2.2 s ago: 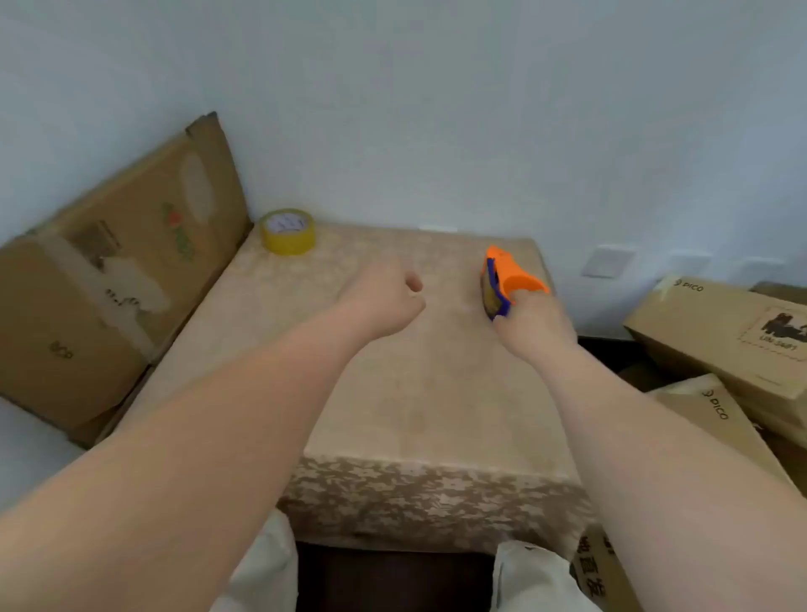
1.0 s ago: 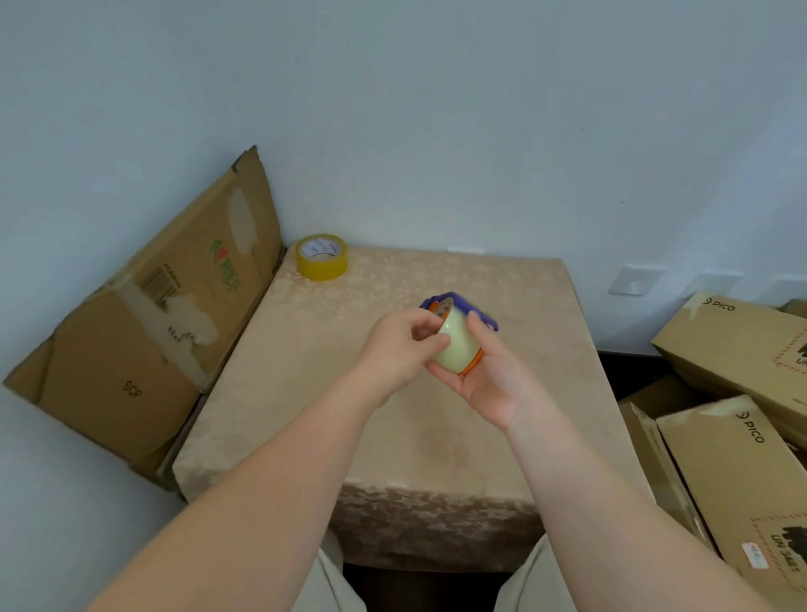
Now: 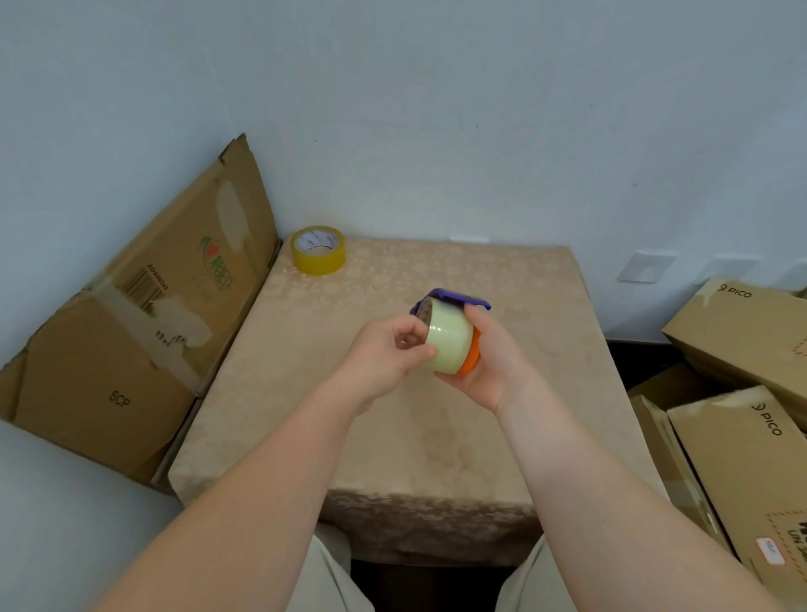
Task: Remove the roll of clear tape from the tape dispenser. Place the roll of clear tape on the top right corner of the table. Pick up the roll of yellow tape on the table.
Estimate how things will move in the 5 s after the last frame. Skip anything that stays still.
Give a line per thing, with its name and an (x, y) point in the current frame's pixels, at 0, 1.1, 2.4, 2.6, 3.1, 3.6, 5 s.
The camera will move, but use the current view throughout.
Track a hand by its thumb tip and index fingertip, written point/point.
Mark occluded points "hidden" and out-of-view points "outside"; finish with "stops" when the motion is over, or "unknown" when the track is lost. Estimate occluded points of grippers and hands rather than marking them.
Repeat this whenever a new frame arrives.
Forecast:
orange and blue tape dispenser: (463, 324) (482, 349) (467, 360) stops
roll of clear tape: (445, 334) (416, 330) (436, 324) (437, 320) (444, 303) (512, 251) (542, 252)
left hand: (437, 350)/(438, 344) (407, 340)/(415, 322) (432, 340)/(436, 322) (431, 339)/(437, 328) (438, 295)/(445, 302) (455, 261)/(462, 254) (339, 275)/(341, 264)
right hand: (460, 308)/(433, 311) (474, 389)/(483, 391) (439, 306)/(437, 308) (451, 301)/(438, 313) (459, 277)/(449, 288) (520, 253)/(523, 261) (409, 321)/(406, 299)

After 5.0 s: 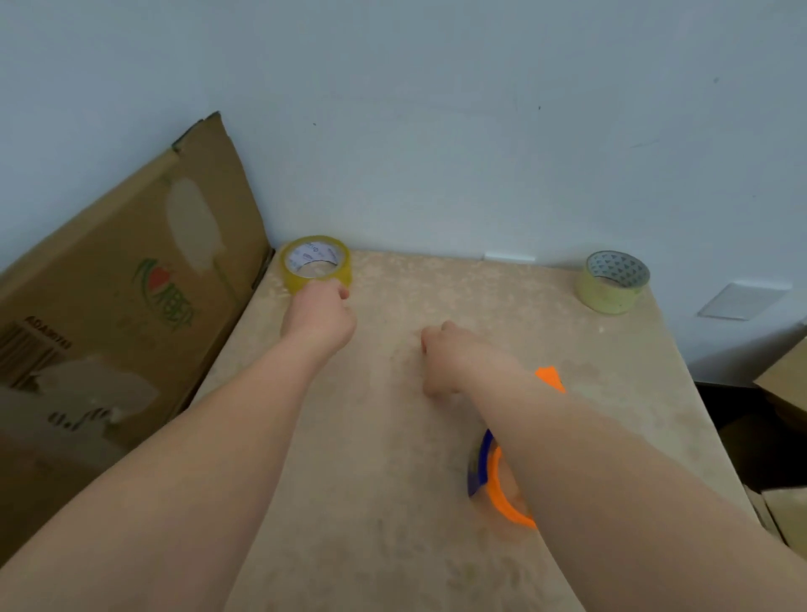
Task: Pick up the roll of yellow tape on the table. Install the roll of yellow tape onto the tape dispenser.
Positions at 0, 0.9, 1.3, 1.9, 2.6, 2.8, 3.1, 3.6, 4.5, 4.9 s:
orange and blue tape dispenser: (507, 461) (507, 461) (507, 461) (507, 461) (532, 464) (542, 458) (544, 470) (536, 503) (440, 501) (495, 547)
roll of yellow tape: (315, 265) (359, 285) (400, 367) outside (398, 533) (416, 534) (437, 524) (446, 528) (428, 543) (447, 571)
left hand: (340, 307)/(344, 290) (360, 290)/(352, 284) (388, 328)/(405, 337) (448, 610)/(496, 579) (388, 501)/(404, 482) (425, 532)/(430, 505) (443, 525)/(457, 506) (448, 555)/(459, 490) (402, 523)/(435, 489) (437, 543)/(460, 518)
right hand: (433, 375)/(429, 339) (440, 357)/(435, 338) (441, 355)/(438, 351) (494, 581)/(471, 564) (530, 515)/(515, 493) (517, 512)/(509, 507) (537, 505)/(559, 542) (515, 536)/(509, 498) outside/(449, 571) (469, 584)/(425, 512)

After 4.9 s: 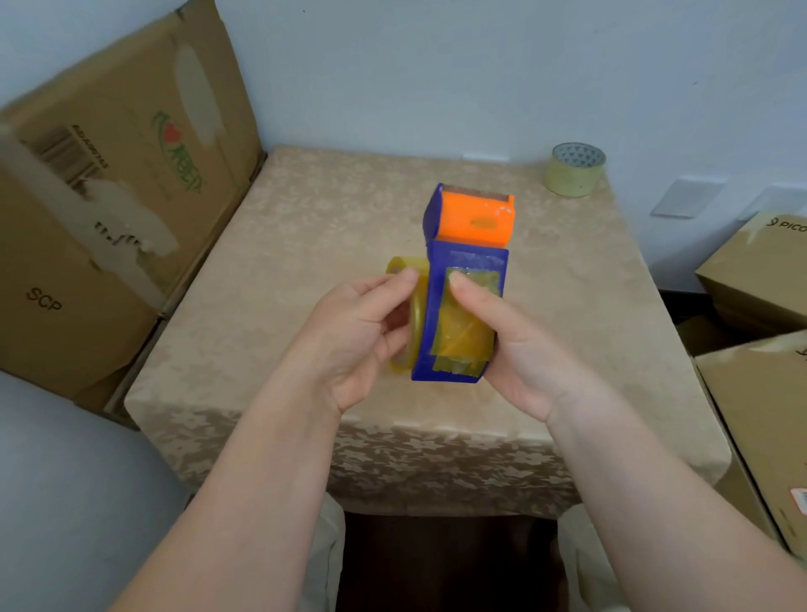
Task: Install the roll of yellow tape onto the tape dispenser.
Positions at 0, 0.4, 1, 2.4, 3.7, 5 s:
orange and blue tape dispenser: (464, 285) (444, 294) (488, 266) (537, 276) (502, 279) (444, 380)
roll of yellow tape: (429, 315) (443, 328) (451, 308) (506, 300) (480, 324) (444, 335)
left hand: (421, 275)/(438, 280) (418, 283)/(415, 285) (416, 288)/(434, 293) (440, 280)/(445, 264) (389, 287)/(406, 290) (398, 318)/(403, 311)
right hand: (443, 281)/(411, 271) (431, 301)/(406, 290) (518, 241)/(486, 265) (529, 266)/(494, 270) (520, 254)/(475, 289) (462, 420)/(473, 377)

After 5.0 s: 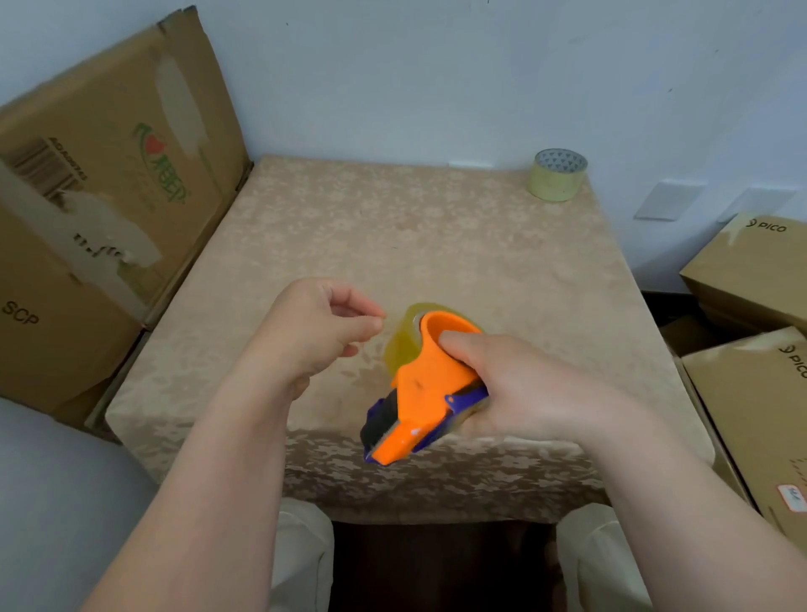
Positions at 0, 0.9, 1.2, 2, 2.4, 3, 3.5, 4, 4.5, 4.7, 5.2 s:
orange and blue tape dispenser: (426, 385) (482, 291) (501, 279) (460, 280) (468, 287) (472, 261) (412, 247) (444, 252) (454, 239) stops
roll of yellow tape: (426, 341) (510, 260) (538, 237) (495, 241) (498, 268) (460, 302) (419, 301) (468, 273) (472, 259) (469, 263) (470, 266)
left hand: (381, 324)/(385, 317) (401, 289)/(400, 251) (411, 286)/(413, 279) (354, 253)/(359, 249) (334, 255)/(341, 251) (412, 296)/(409, 262) (400, 289)/(422, 279) (371, 285)/(369, 274) (371, 292)/(371, 282) (375, 292)/(375, 282) (374, 307)/(372, 298)
right hand: (446, 425)/(455, 382) (487, 330)/(501, 288) (506, 312)/(529, 279) (452, 330)/(486, 296) (457, 338)/(504, 318) (445, 274)/(437, 267) (405, 285)/(401, 271) (430, 289)/(441, 283) (432, 271)/(444, 273) (431, 270)/(440, 273) (440, 298)/(450, 244)

